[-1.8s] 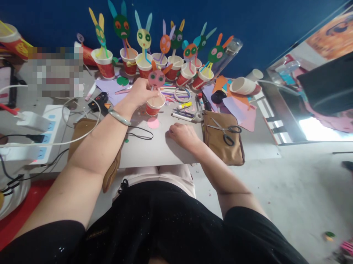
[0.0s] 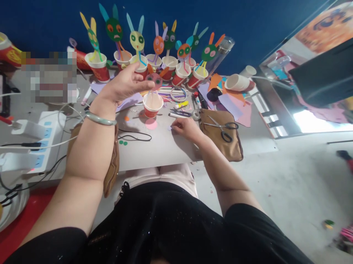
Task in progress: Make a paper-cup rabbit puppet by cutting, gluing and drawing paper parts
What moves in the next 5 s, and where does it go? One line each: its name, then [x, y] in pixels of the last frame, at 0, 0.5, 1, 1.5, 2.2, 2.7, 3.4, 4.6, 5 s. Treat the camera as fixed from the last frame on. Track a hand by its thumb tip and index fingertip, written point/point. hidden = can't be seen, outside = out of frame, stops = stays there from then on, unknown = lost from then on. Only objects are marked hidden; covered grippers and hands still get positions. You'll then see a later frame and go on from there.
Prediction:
small lilac paper circle: [173, 128] hidden hidden hidden [188, 114] [181, 114] [139, 99] stops
left hand: [157, 86]/[148, 70] [85, 14]/[112, 51] [149, 67]/[144, 82] [173, 87]/[157, 98] [185, 116]/[183, 114] [180, 118]/[175, 116] [135, 103]/[133, 102] [134, 107]/[132, 107] [132, 106]/[131, 106]
right hand: [174, 127]/[172, 127] [174, 127]/[171, 128] [173, 130]/[172, 128] [172, 128]/[172, 130] [194, 114]/[193, 120] [185, 114]/[186, 119] [183, 83]/[186, 89] [145, 122]/[145, 125] [144, 124]/[142, 122]

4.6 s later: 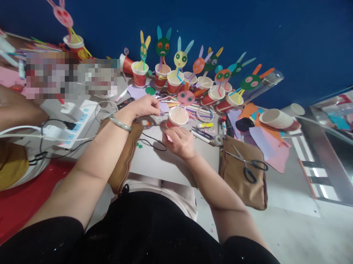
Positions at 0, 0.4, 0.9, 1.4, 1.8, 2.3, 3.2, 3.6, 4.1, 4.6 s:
right hand: [165, 132]/[164, 134] [163, 133]/[161, 131] [169, 124]/[169, 125] [164, 118]/[163, 109] [164, 114]/[161, 101] [165, 112]/[161, 103] [165, 112]/[161, 103] [171, 123]/[174, 121] [173, 122]/[173, 125] [175, 121]/[174, 124]

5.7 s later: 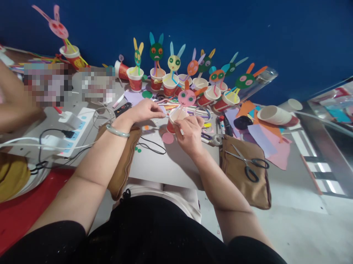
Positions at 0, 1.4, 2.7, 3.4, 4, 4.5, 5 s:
pink rabbit paper-cup puppet: [180, 112] [181, 111] [180, 111] [192, 108] [182, 95] stops
left hand: [166, 116]/[162, 118] [167, 117]/[162, 119] [165, 115]/[162, 118] [174, 131]/[174, 115] [184, 125]/[182, 111] [185, 126]/[182, 114] [185, 127]/[184, 115]
right hand: [175, 123]/[173, 126] [176, 124]/[174, 125] [175, 124]/[174, 126] [183, 121]/[182, 121] [217, 114]/[216, 104] [198, 111]/[193, 115] [199, 111]/[194, 116]

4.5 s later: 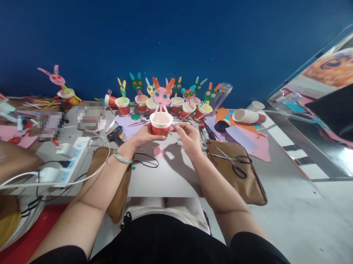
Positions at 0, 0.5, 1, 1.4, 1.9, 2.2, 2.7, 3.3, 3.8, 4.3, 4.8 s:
pink rabbit paper-cup puppet: [161, 115] [162, 116] [162, 116] [168, 121] stops
left hand: [168, 139]/[166, 129] [168, 139]/[167, 130] [167, 139]/[164, 131] [168, 143]/[165, 134] [157, 123]/[156, 120] [157, 122]/[156, 122] [156, 121]/[155, 120] [156, 121]/[154, 122] stops
right hand: [175, 125]/[173, 128] [175, 125]/[174, 130] [174, 131]/[177, 124] [170, 133]/[169, 133] [172, 132]/[173, 134] [171, 131]/[173, 135] [171, 131]/[172, 135] [170, 133]/[172, 134] stops

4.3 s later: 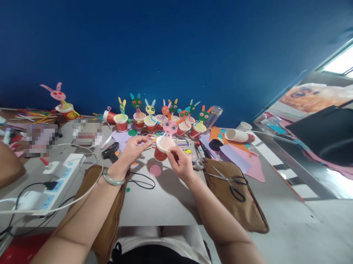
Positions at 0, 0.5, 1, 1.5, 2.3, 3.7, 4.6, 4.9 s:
pink rabbit paper-cup puppet: [165, 139] [165, 140] [165, 140] [164, 141] [165, 140] [157, 134] [159, 137] [157, 134]
left hand: [153, 142]/[151, 143] [153, 142]/[151, 142] [154, 141]/[151, 141] [153, 142]/[151, 142] [149, 133]/[150, 139] [159, 154]/[158, 147] [160, 158]/[159, 151] [159, 154]/[159, 147]
right hand: [168, 153]/[168, 155] [167, 153]/[167, 156] [166, 153]/[166, 155] [165, 153]/[166, 155] [167, 152]/[167, 154] [179, 144]/[182, 142] [170, 146]/[171, 149] [174, 142]/[170, 147]

